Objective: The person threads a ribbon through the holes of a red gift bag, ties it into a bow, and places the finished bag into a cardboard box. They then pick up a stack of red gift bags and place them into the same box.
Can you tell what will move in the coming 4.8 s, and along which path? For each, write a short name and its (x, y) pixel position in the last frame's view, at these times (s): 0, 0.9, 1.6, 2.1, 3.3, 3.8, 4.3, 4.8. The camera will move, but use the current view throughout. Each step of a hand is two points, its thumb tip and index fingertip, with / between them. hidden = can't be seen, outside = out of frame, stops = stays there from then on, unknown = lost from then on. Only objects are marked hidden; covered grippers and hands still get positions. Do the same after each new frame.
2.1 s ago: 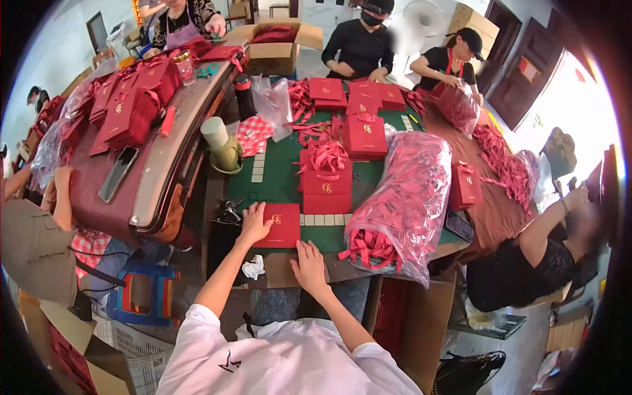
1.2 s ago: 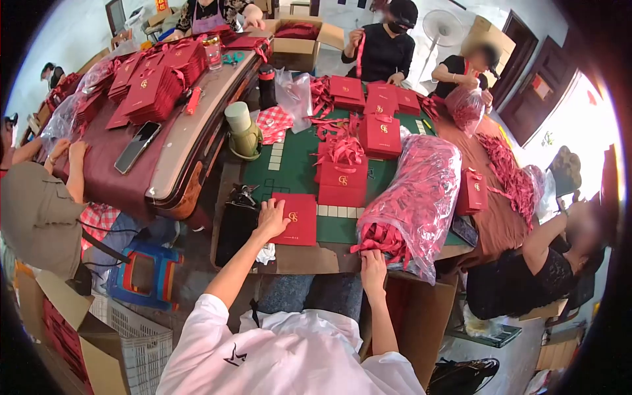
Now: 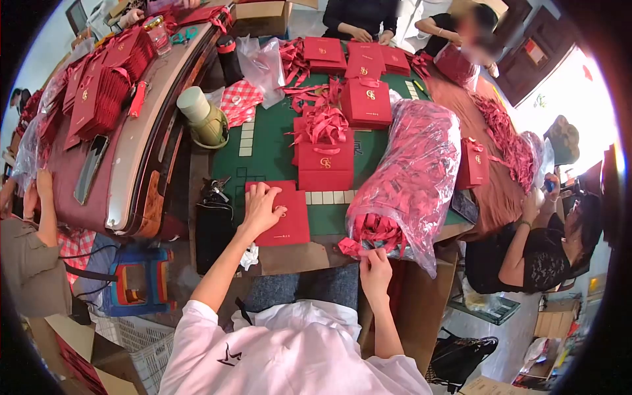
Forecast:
red gift bag with gold logo: (283, 218) (292, 227) (292, 227) (292, 227) (300, 228) (298, 235) (299, 239) (301, 241)
red ribbon: (352, 248) (326, 247) (343, 258) (326, 261) (322, 225) (315, 225) (342, 253) (344, 254)
left hand: (283, 211)/(278, 191) (301, 261)/(305, 256) (288, 257)/(286, 252) (233, 243)/(204, 220) (298, 221)/(294, 199) (300, 223)/(298, 209) (300, 223)/(299, 214) (298, 226)/(299, 216)
right hand: (364, 257)/(365, 254) (309, 264)/(310, 259) (317, 263)/(321, 258) (264, 272)/(258, 265) (319, 221)/(320, 217) (311, 218)/(315, 218) stops

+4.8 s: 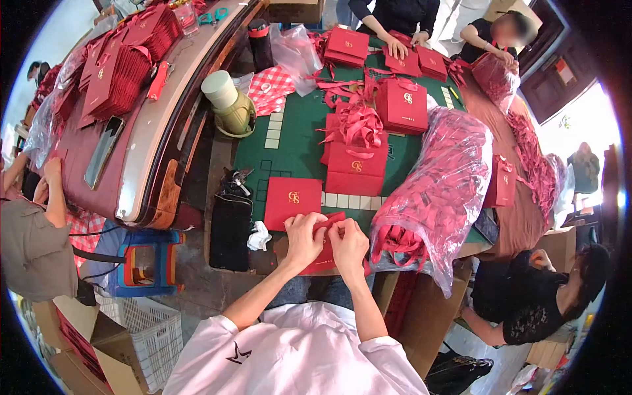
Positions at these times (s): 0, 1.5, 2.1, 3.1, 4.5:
red gift bag with gold logo: (323, 247) (324, 261) (326, 266) (330, 254) (319, 252)
red ribbon: (364, 265) (341, 257) (353, 269) (358, 253) (349, 236)
left hand: (322, 230)/(324, 220) (331, 241)/(326, 232) (339, 251)/(338, 248) (337, 236)/(335, 229) (313, 241)/(312, 232)
right hand: (335, 226)/(341, 227) (343, 234)/(344, 231) (342, 243)/(341, 243) (356, 264)/(362, 264) (325, 250)/(326, 245)

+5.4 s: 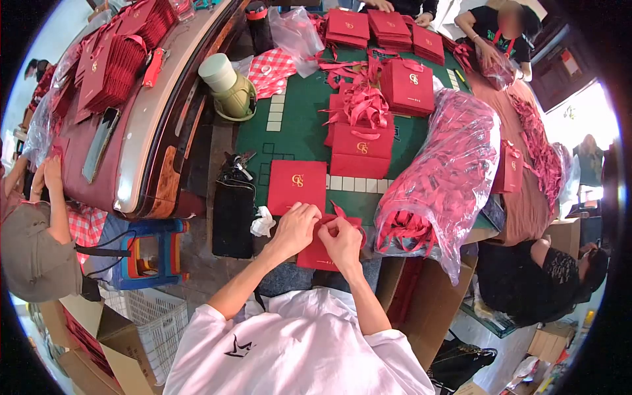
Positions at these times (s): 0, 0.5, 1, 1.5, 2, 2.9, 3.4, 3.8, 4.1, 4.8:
red gift bag with gold logo: (322, 246) (320, 248) (321, 249) (327, 255) (330, 257) (327, 256) (330, 255) (328, 252) (331, 246) (326, 264)
red ribbon: (353, 224) (356, 232) (360, 237) (338, 255) (344, 260) (335, 246) (337, 254) (339, 255) (348, 249) (348, 219)
left hand: (316, 219)/(315, 217) (314, 224)/(315, 220) (315, 224)/(315, 220) (325, 236)/(321, 231) (327, 239)/(327, 236) (327, 219)/(325, 214) (333, 223)/(329, 217) (333, 224)/(331, 213) (328, 243)/(327, 217) (321, 262)/(318, 234)
right hand: (324, 227)/(329, 228) (320, 230)/(326, 230) (322, 231)/(326, 227) (335, 227)/(334, 225) (332, 231)/(328, 231) (335, 217)/(338, 213) (340, 221)/(338, 216) (344, 220)/(342, 216) (355, 216)/(352, 215) (364, 200)/(365, 195)

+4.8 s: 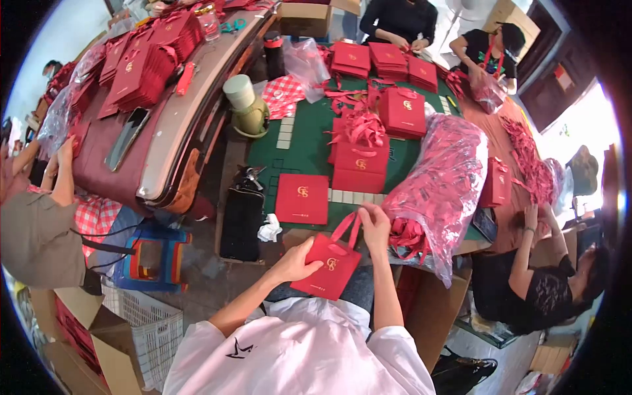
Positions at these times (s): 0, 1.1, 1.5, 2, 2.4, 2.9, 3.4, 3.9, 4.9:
red gift bag with gold logo: (327, 268) (330, 241) (330, 241) (330, 241) (330, 241) (330, 241) (330, 241) (336, 243) (340, 252)
red ribbon: (348, 226) (329, 212) (336, 208) stops
red ribbon: hidden hidden hidden (395, 234) (388, 242) (357, 251) (351, 258) (361, 240) (351, 239)
left hand: (323, 262)/(320, 238) (271, 232)/(251, 200) (263, 228)/(238, 197) (257, 226)/(246, 196) (260, 227)/(254, 197) (340, 234)/(351, 244) (350, 246)/(351, 246) (337, 230)/(339, 213) (342, 239)/(344, 230)
right hand: (362, 209)/(363, 205) (357, 226)/(361, 216) (373, 247)/(374, 240) (389, 235)/(394, 233) (385, 238)/(389, 240) (345, 267)/(344, 259) (354, 240)/(350, 236) (360, 236)/(360, 228) (350, 234)/(356, 232)

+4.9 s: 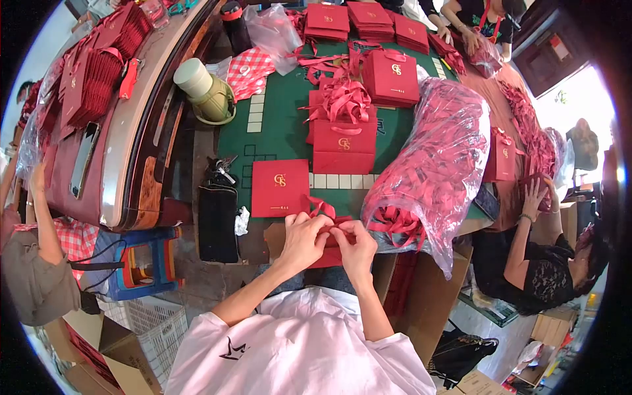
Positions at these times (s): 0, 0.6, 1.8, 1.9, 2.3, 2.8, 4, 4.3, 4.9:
red gift bag with gold logo: (327, 247) (319, 250) (310, 238) (310, 237) (313, 236) (315, 242) (305, 244) stops
red ribbon: (320, 205) (327, 224) (315, 204) stops
red ribbon: (338, 235) (341, 255) (340, 243) (341, 243) (342, 246) (334, 242) (310, 231) (308, 232) (305, 230)
left hand: (327, 235)/(329, 225) (334, 250)/(331, 246) (314, 220)/(304, 214) (313, 218)/(303, 213) (317, 216)/(306, 211) (326, 232)/(324, 225) (289, 224)/(289, 215) (290, 225)/(291, 219) (296, 227)/(294, 221)
right hand: (336, 229)/(342, 226) (342, 240)/(343, 237) (363, 262)/(367, 251) (370, 258)/(375, 252) (372, 245)/(381, 252) (339, 248)/(343, 242) (303, 227)/(308, 225) (301, 228)/(307, 229) (299, 233)/(304, 225)

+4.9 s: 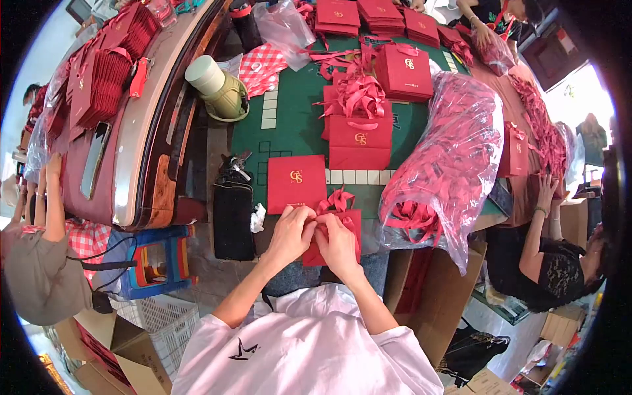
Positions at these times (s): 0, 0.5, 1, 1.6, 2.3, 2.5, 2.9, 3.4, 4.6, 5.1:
red gift bag with gold logo: (324, 241) (327, 251) (329, 251) (331, 253) (331, 252) (330, 253) (330, 246) (338, 260) (363, 151) (363, 150)
red ribbon: (337, 199) (348, 207) hidden hidden hidden hidden hidden (354, 234) (362, 123) (362, 126)
red ribbon: (322, 226) (339, 259) (339, 256) (336, 247) (331, 250) (333, 250) (341, 241) (359, 207) (364, 134) (365, 135)
left hand: (313, 224)/(311, 217) (320, 234)/(320, 229) (322, 236)/(321, 233) (322, 215)/(316, 205) (330, 217)/(329, 214) (332, 218)/(331, 216) (330, 221)/(328, 211) (331, 274)/(328, 238) (350, 161)/(333, 139) (305, 174)/(296, 153)
right hand: (317, 230)/(321, 221) (331, 224)/(331, 222) (328, 226)/(329, 225) (337, 212)/(344, 212) (339, 217)/(338, 213) (340, 218)/(338, 214) (351, 211)/(351, 212) (376, 186)/(375, 188) (404, 240)/(409, 238) (414, 226)/(418, 226)

